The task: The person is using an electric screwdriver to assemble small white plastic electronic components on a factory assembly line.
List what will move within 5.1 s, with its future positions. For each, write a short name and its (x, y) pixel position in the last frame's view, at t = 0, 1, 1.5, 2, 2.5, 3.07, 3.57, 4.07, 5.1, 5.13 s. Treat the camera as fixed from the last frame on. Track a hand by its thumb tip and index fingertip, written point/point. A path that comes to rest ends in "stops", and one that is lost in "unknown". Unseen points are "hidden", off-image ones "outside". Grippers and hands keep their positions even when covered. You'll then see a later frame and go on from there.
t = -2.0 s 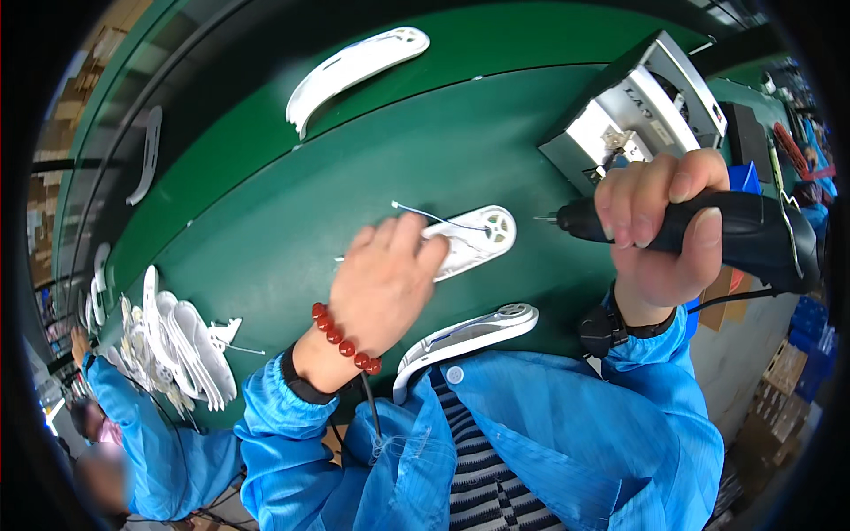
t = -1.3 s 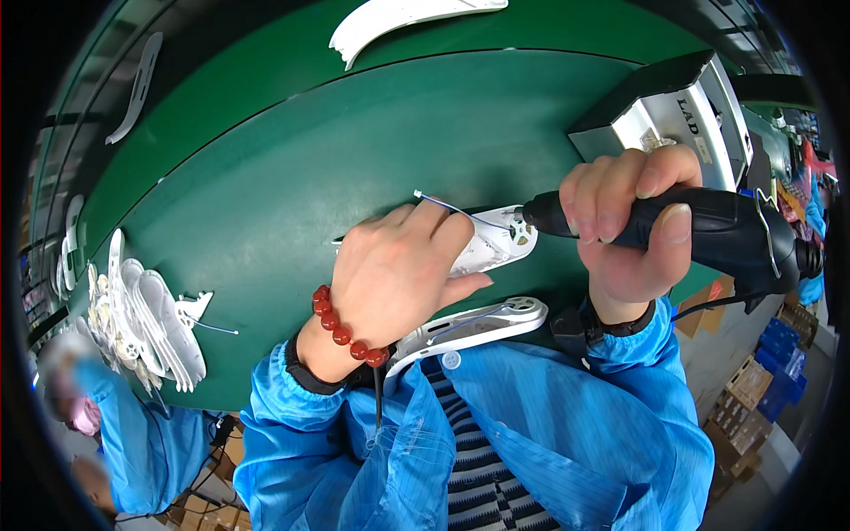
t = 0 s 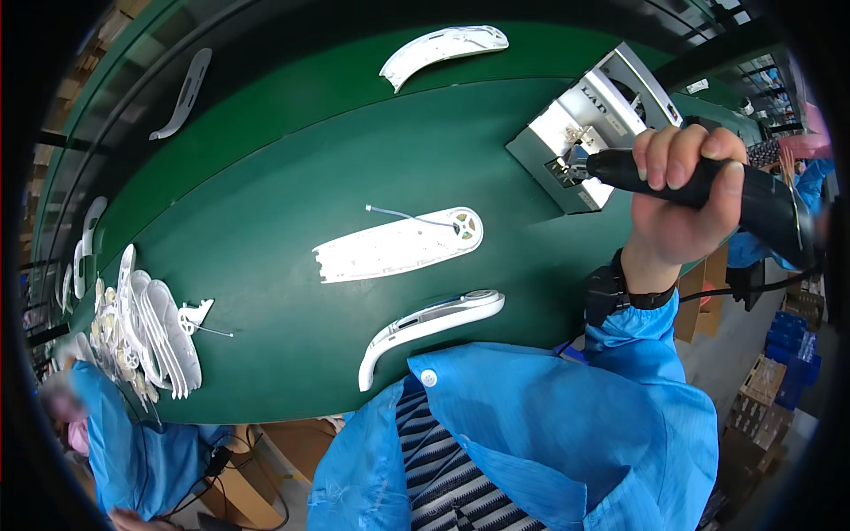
black electric screwdriver: (704, 189) (668, 167) (553, 221) (567, 273) (685, 171) (680, 161) (631, 171) (500, 179) (703, 180) (702, 180)
white curved plastic housing: (398, 247) (423, 241) (414, 244) (416, 250) (413, 249) (414, 251) (415, 249) (413, 256) (353, 68) (353, 68)
white curved plastic housing: (185, 93) (185, 93) (185, 93) (185, 93) (185, 93) (185, 93) hidden hidden (373, 1) outside
right hand: (737, 177)/(713, 148) (698, 140)/(669, 128) (583, 251)/(552, 206) (518, 331)/(520, 274) (719, 156)/(691, 136) (697, 137)/(674, 127) (674, 137)/(640, 126) (501, 187)/(484, 152) (738, 184)/(712, 150) (732, 177)/(705, 147)

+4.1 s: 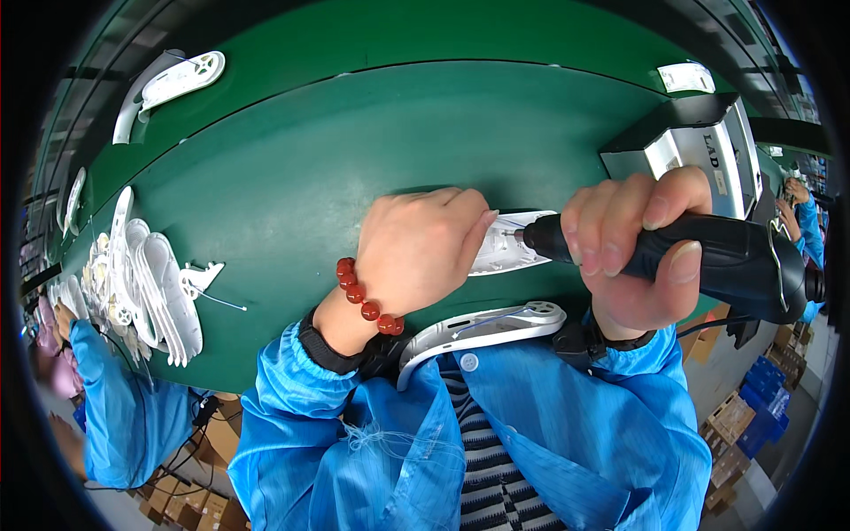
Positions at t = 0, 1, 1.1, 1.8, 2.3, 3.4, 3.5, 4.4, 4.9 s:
black electric screwdriver: (677, 255) (784, 286) (782, 283) (772, 257) (736, 267) (701, 236) (711, 249) (767, 263) (699, 308)
white curved plastic housing: (478, 246) (435, 8) stops
white curved plastic housing: hidden outside outside (442, 90) (500, 271) (489, 260) (488, 260) (483, 250) (486, 249)
left hand: (478, 217)/(468, 220) outside outside (265, 184)/(282, 160) (424, 272)/(402, 228) (488, 289)/(472, 234) (484, 289)/(469, 233) (477, 281)/(468, 224) (478, 280)/(473, 221)
right hand: (686, 274)/(659, 204) (805, 302)/(799, 264) (802, 292)/(795, 257) (778, 238)/(770, 223) (747, 257)/(729, 221) (625, 209)/(633, 188) (659, 235)/(663, 204) (790, 253)/(778, 231) (716, 354)/(699, 286)

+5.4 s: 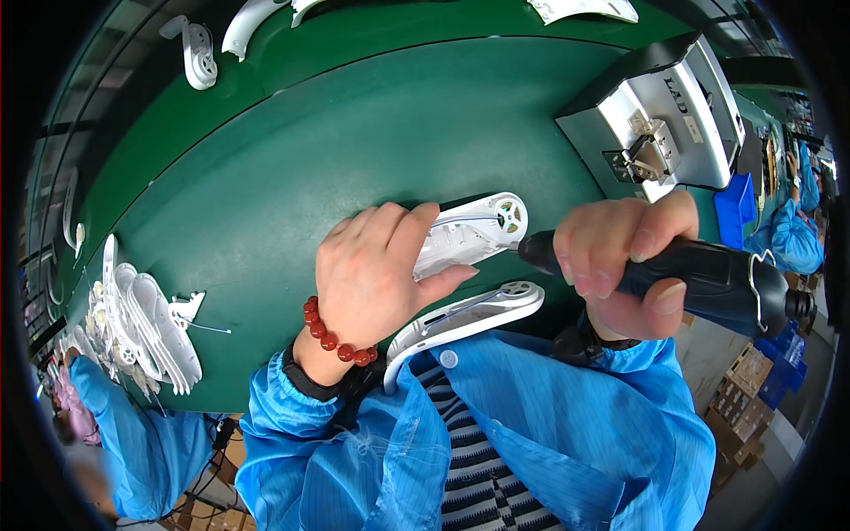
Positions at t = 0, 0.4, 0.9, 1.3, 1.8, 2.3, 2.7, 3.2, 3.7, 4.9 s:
black electric screwdriver: (664, 275) (657, 310) (744, 303) (753, 290) (756, 294) (779, 294) (783, 227) (772, 215) (730, 204) (739, 194)
white curved plastic housing: (452, 239) (450, 242) (396, 35) (430, 5) stops
white curved plastic housing: (220, 29) (220, 29) (220, 29) outside outside (496, 301) stops
white curved plastic housing: (248, 23) (248, 23) (248, 23) outside outside (392, 260) (392, 260) (460, 274) (462, 284) (462, 284)
white curved plastic housing: (197, 53) (197, 53) (197, 53) (197, 53) (197, 53) (197, 53) outside (421, 228) (454, 203) (455, 198)
left hand: (449, 272)/(431, 214) (450, 273)/(432, 215) (405, 21)/outside outside outside (347, 76)/(399, 32) (262, 20)/outside (415, 248)/(420, 234) (450, 245)/(428, 174) (445, 245)/(425, 179)
right hand: (682, 314)/(651, 246) (605, 351)/(616, 281) (742, 372)/(744, 269) (748, 327)/(740, 248) (765, 319)/(751, 248) (796, 313)/(788, 250) (790, 200)/(779, 184) (775, 185)/(763, 172) (746, 186)/(721, 152) (750, 173)/(714, 146)

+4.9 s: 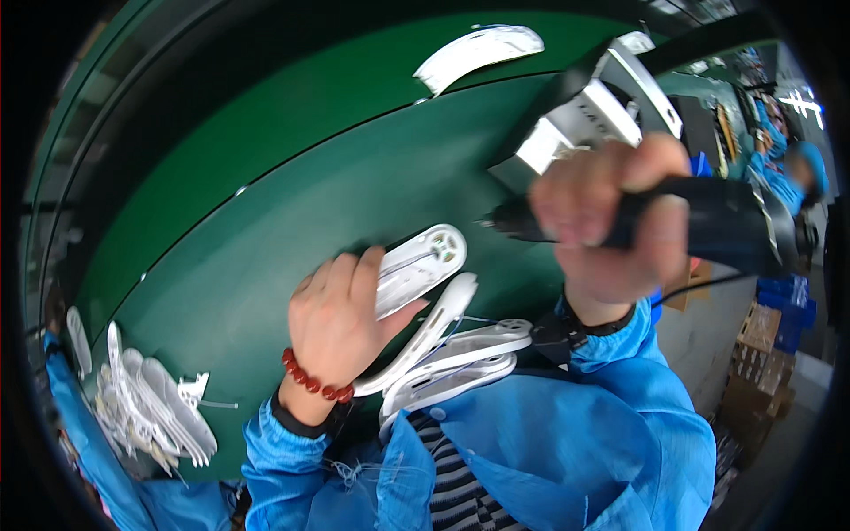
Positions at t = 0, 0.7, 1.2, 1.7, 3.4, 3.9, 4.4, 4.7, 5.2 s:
black electric screwdriver: (651, 222) (711, 211) (656, 239) (562, 258) (638, 241) (518, 246) (539, 228) (698, 301) (746, 284)
white curved plastic housing: (398, 276) (413, 271) (395, 274) (364, 286) (385, 279) (355, 294) (360, 294) (300, 171) (318, 98)
white curved plastic housing: hidden hidden hidden (88, 180) (88, 180) (88, 180) (88, 180) (88, 180) (121, 128)
left hand: (409, 305)/(378, 253) (403, 303)/(379, 243) (408, 297)/(383, 237) (412, 298)/(384, 242) (411, 295)/(397, 249) (418, 298)/(394, 250) (419, 300)/(397, 248) (328, 187)/(321, 133) (133, 126)/(150, 88)
right hand: (659, 199)/(620, 180) (728, 190)/(701, 170) (675, 222)/(644, 197) (573, 278)/(542, 222) (703, 220)/(655, 190) (542, 248)/(496, 191) (443, 249)/(449, 201) (755, 345)/(733, 271) (761, 269)/(747, 244)

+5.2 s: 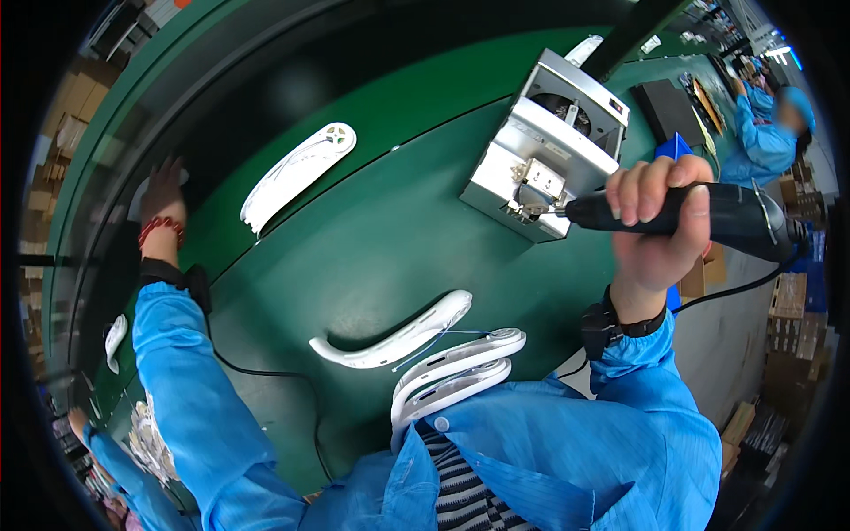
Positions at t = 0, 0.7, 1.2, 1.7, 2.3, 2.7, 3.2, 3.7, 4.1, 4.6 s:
black electric screwdriver: (691, 215) (637, 181) (527, 215) (460, 226) (465, 212) (506, 255) (646, 249) (613, 285) (399, 405) (382, 415)
white curved plastic housing: (157, 190) (326, 276) (357, 317) (350, 318) (352, 316) (360, 332) (328, 335) (321, 354) stops
left hand: (166, 189)/(176, 157) (335, 300)/(331, 265) (402, 345)/(390, 282) (398, 335)/(372, 293) (402, 334)/(372, 291) (393, 355)/(364, 312) (352, 345)/(316, 312) (358, 355)/(320, 324) (362, 356)/(325, 324) (364, 360)/(326, 326)
right hand: (700, 195)/(677, 179) (626, 156)/(609, 149) (531, 196)/(501, 179) (436, 220)/(428, 206) (427, 213)/(425, 204) (527, 237)/(491, 222) (681, 216)/(644, 198) (640, 247)/(598, 233) (412, 439)/(389, 368) (373, 444)/(371, 372)

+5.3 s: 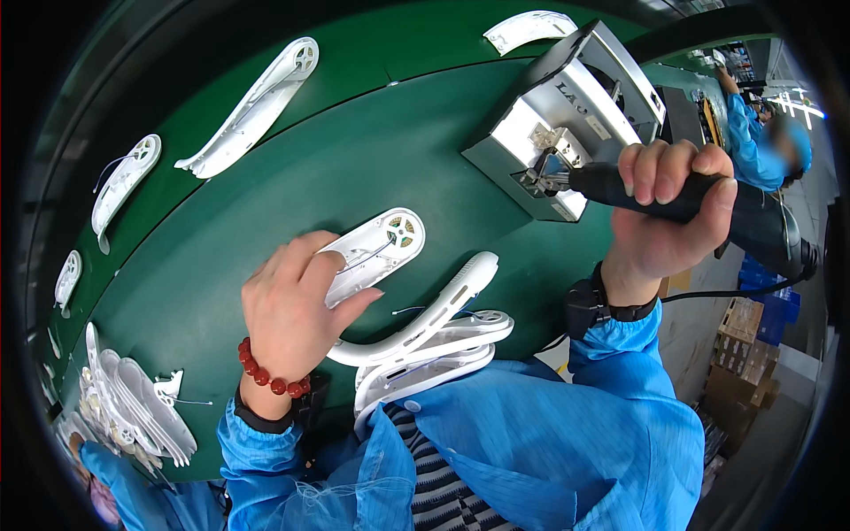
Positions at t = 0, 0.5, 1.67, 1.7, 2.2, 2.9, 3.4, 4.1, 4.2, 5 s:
black electric screwdriver: (693, 202) (676, 192) (472, 242) (468, 236) (686, 254) (691, 225) (690, 189) (677, 178) (681, 180) (673, 179)
white curved plastic housing: (355, 262) (353, 264) (345, 267) (344, 265) (207, 64) (237, 49) stops
white curved plastic housing: (252, 110) (252, 110) (252, 110) (252, 110) (252, 110) (244, 106) (374, 273) (382, 306) stops
white curved plastic housing: (124, 185) (124, 185) (124, 185) (124, 185) (124, 185) (215, 86) (338, 236) (372, 283) stops
white curved plastic housing: (68, 279) (68, 279) (68, 279) (68, 279) (68, 279) (68, 279) (68, 279) (127, 188) (147, 198) (335, 246)
left hand: (361, 296)/(335, 265) (355, 303)/(333, 277) (351, 297)/(333, 280) (349, 296)/(334, 278) (201, 75)/(198, 55) (218, 144)/(204, 132) (311, 311)/(296, 287) (120, 220)/(115, 193) (142, 231)/(131, 197) (335, 305)/(326, 234)
right hand: (734, 192)/(705, 164) (714, 169)/(684, 148) (328, 283)/(352, 214) (341, 287)/(360, 214) (745, 273)/(707, 212) (752, 231)/(715, 190) (705, 172)/(685, 148) (671, 155)/(658, 135) (682, 157)/(665, 137) (689, 157)/(664, 136)

